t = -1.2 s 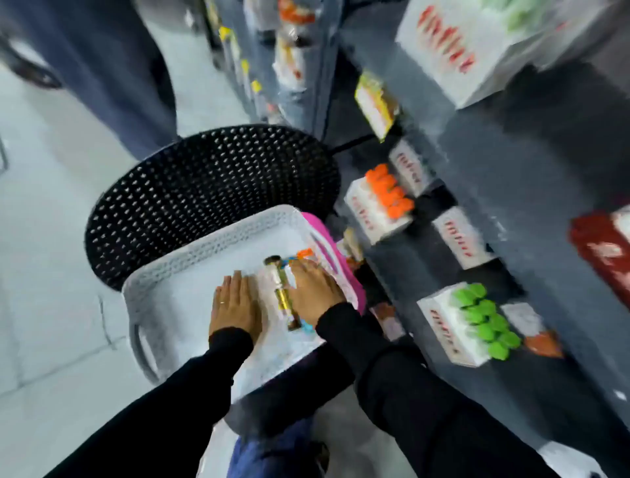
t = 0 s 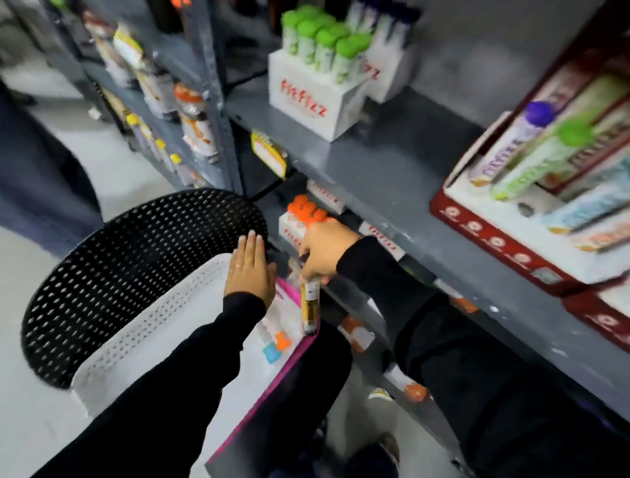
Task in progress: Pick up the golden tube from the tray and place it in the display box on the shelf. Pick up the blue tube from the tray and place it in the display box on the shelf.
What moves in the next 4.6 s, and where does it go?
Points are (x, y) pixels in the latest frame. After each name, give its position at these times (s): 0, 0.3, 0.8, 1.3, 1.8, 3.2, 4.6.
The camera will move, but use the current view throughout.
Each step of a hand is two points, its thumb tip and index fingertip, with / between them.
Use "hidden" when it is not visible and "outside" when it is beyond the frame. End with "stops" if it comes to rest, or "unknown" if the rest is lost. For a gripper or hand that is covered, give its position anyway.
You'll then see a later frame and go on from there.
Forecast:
golden tube with dark cap: (310, 301) (438, 257) (527, 255) (576, 194) (586, 178) hidden (559, 186)
blue-capped tube: (264, 340) (264, 340) hidden hidden hidden (273, 333) (412, 248)
left hand: (270, 262)/(254, 241) (407, 210)/(392, 177) (425, 226)/(411, 197) (425, 225)/(412, 197) (426, 225)/(414, 196) (228, 358)/(208, 348) (392, 237)/(373, 215)
right hand: (305, 277)/(313, 265) (449, 231)/(438, 217) (558, 220)/(549, 207) (620, 135)/outside outside (238, 309)/(242, 293) (441, 230)/(438, 231)

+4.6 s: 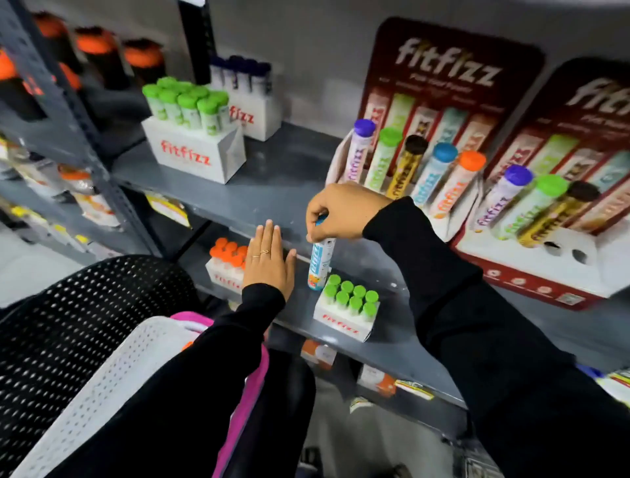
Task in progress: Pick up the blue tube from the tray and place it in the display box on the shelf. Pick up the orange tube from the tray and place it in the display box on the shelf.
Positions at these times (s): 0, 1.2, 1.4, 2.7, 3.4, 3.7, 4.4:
blue-capped tube: (321, 256) (587, 227) (598, 222) hidden hidden hidden (596, 226)
orange-capped white tube: (207, 372) (207, 372) (207, 372) (207, 372) (203, 374) (216, 333) (411, 246)
left hand: (292, 253)/(275, 239) (342, 249)/(325, 231) (342, 250)/(324, 231) (218, 373)/(198, 368) (188, 423)/(158, 415) (188, 402)/(171, 394) (353, 247)/(331, 227)
right hand: (311, 236)/(312, 237) outside outside (243, 312)/(232, 311) (182, 367)/(179, 342) (217, 313)/(221, 314) (397, 221)/(401, 215)

